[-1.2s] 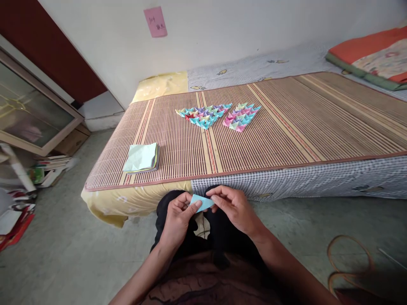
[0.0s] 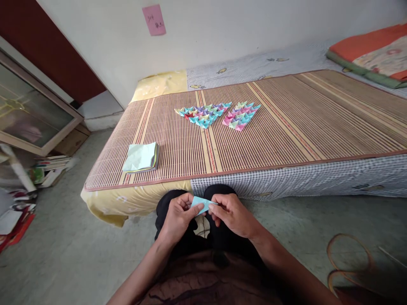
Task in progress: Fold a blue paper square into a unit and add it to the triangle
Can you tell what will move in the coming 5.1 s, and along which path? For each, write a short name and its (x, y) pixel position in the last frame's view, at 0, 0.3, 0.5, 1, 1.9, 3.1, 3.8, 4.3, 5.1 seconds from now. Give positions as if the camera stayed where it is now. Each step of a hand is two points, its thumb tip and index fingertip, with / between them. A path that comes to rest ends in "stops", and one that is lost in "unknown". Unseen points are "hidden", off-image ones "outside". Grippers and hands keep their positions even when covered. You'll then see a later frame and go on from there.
left hand: (206, 204)/(199, 210) (206, 206)/(198, 212) (213, 213)/(203, 218) (207, 204)/(202, 205) (195, 194)/(199, 209) (203, 199)/(195, 207) (209, 201)/(205, 211) (210, 201)/(208, 218) (214, 209)/(207, 218)
right hand: (208, 206)/(213, 216) (208, 210)/(209, 218) (203, 208)/(205, 210) (207, 193)/(213, 201) (209, 193)/(215, 202) (204, 209)/(210, 217) (206, 193)/(209, 204) (209, 195)/(214, 206) (207, 200)/(212, 208)

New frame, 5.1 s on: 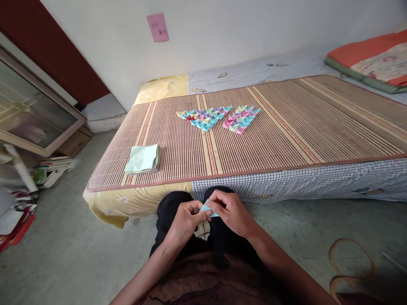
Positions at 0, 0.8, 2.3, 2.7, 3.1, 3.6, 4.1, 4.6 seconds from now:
light blue folded paper: (207, 209) (207, 203) (208, 208) (207, 208) (207, 210) (207, 208) (205, 203) (203, 199)
left hand: (215, 210)/(208, 219) (210, 206)/(207, 211) (203, 200)/(202, 210) (204, 200)/(203, 209) (204, 201)/(200, 210) (204, 202)/(201, 209) (200, 198)/(198, 207) (198, 197)/(197, 204)
right hand: (208, 201)/(213, 209) (209, 209)/(216, 217) (208, 204)/(219, 211) (210, 204)/(218, 210) (211, 198)/(219, 213) (217, 189)/(218, 210) (203, 204)/(211, 214) (201, 214)/(208, 223)

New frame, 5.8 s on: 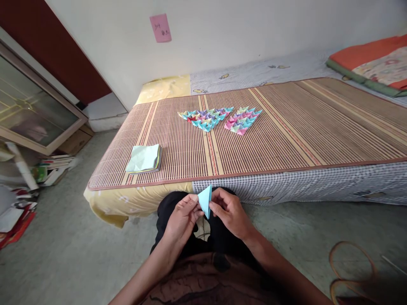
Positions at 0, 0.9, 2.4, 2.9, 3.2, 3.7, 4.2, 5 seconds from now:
light blue folded paper: (205, 201) (208, 205) (205, 209) (204, 204) (205, 207) (204, 205) (206, 205) (211, 206)
left hand: (201, 196)/(199, 203) (206, 198)/(209, 206) (209, 208)/(206, 194) (215, 208)/(209, 206) (215, 208)/(208, 212) (214, 204)/(211, 213) (211, 202)/(214, 207) (219, 209)/(215, 214)
right hand: (208, 202)/(211, 206) (211, 199)/(204, 199) (207, 201)/(207, 208) (212, 198)/(212, 206) (210, 200)/(207, 205) (212, 199)/(211, 204) (211, 199)/(208, 200) (215, 195)/(215, 201)

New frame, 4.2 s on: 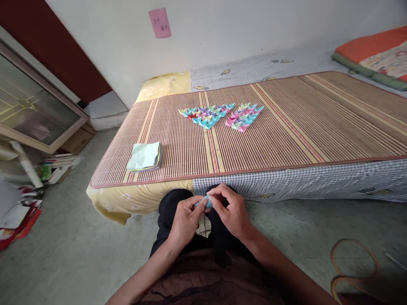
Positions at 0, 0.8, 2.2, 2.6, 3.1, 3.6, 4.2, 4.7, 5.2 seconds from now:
left hand: (211, 199)/(214, 204) (220, 206)/(215, 211) (213, 212)/(218, 203) (206, 205)/(211, 196) (205, 198)/(207, 197) (206, 198)/(206, 202) (207, 199)/(201, 204) (207, 200)/(196, 192) (212, 201)/(205, 201)
right hand: (212, 196)/(209, 197) (215, 192)/(215, 198) (222, 192)/(216, 188) (217, 205)/(213, 198) (214, 200)/(210, 199) (211, 198)/(212, 202) (210, 200)/(216, 205) (210, 200)/(215, 203) (210, 198)/(215, 207)

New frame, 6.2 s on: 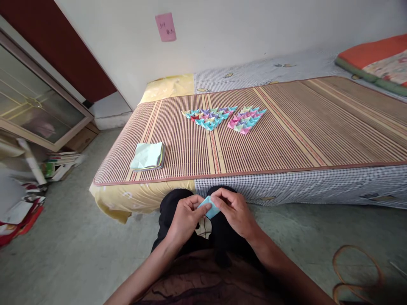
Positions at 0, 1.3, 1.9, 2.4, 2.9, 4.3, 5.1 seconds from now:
light blue folded paper: (209, 207) (209, 208) (212, 213) (214, 214) (217, 212) (219, 212) (218, 205)
left hand: (215, 203)/(207, 211) (212, 201)/(209, 210) (213, 204)/(210, 212) (212, 202)/(210, 214) stops
right hand: (212, 196)/(212, 205) (210, 204)/(219, 213) (212, 204)/(222, 214) (214, 200)/(226, 213) (215, 196)/(221, 206) (214, 196)/(224, 210) (213, 203)/(228, 210)

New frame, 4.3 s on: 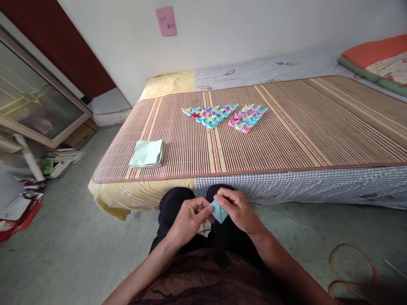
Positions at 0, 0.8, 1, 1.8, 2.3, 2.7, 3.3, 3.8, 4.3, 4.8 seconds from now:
light blue folded paper: (219, 211) (218, 204) (217, 202) (210, 192) (208, 193) (207, 191) (206, 194) (205, 195) (206, 200) (205, 200)
left hand: (219, 206)/(214, 217) (216, 203)/(213, 215) (215, 202)/(212, 214) (213, 199)/(212, 206) (208, 194)/(209, 194) (207, 195)/(206, 195) (206, 195)/(201, 199) (206, 195)/(198, 195) (209, 198)/(206, 199) (205, 195)/(204, 201)
right hand: (215, 195)/(224, 208) (213, 202)/(228, 209) (212, 202)/(222, 209) (211, 195)/(215, 202) (216, 193)/(212, 197) (214, 194)/(213, 196) (212, 197)/(215, 203) (212, 196)/(217, 205) (210, 200)/(216, 208) (219, 189)/(217, 200)

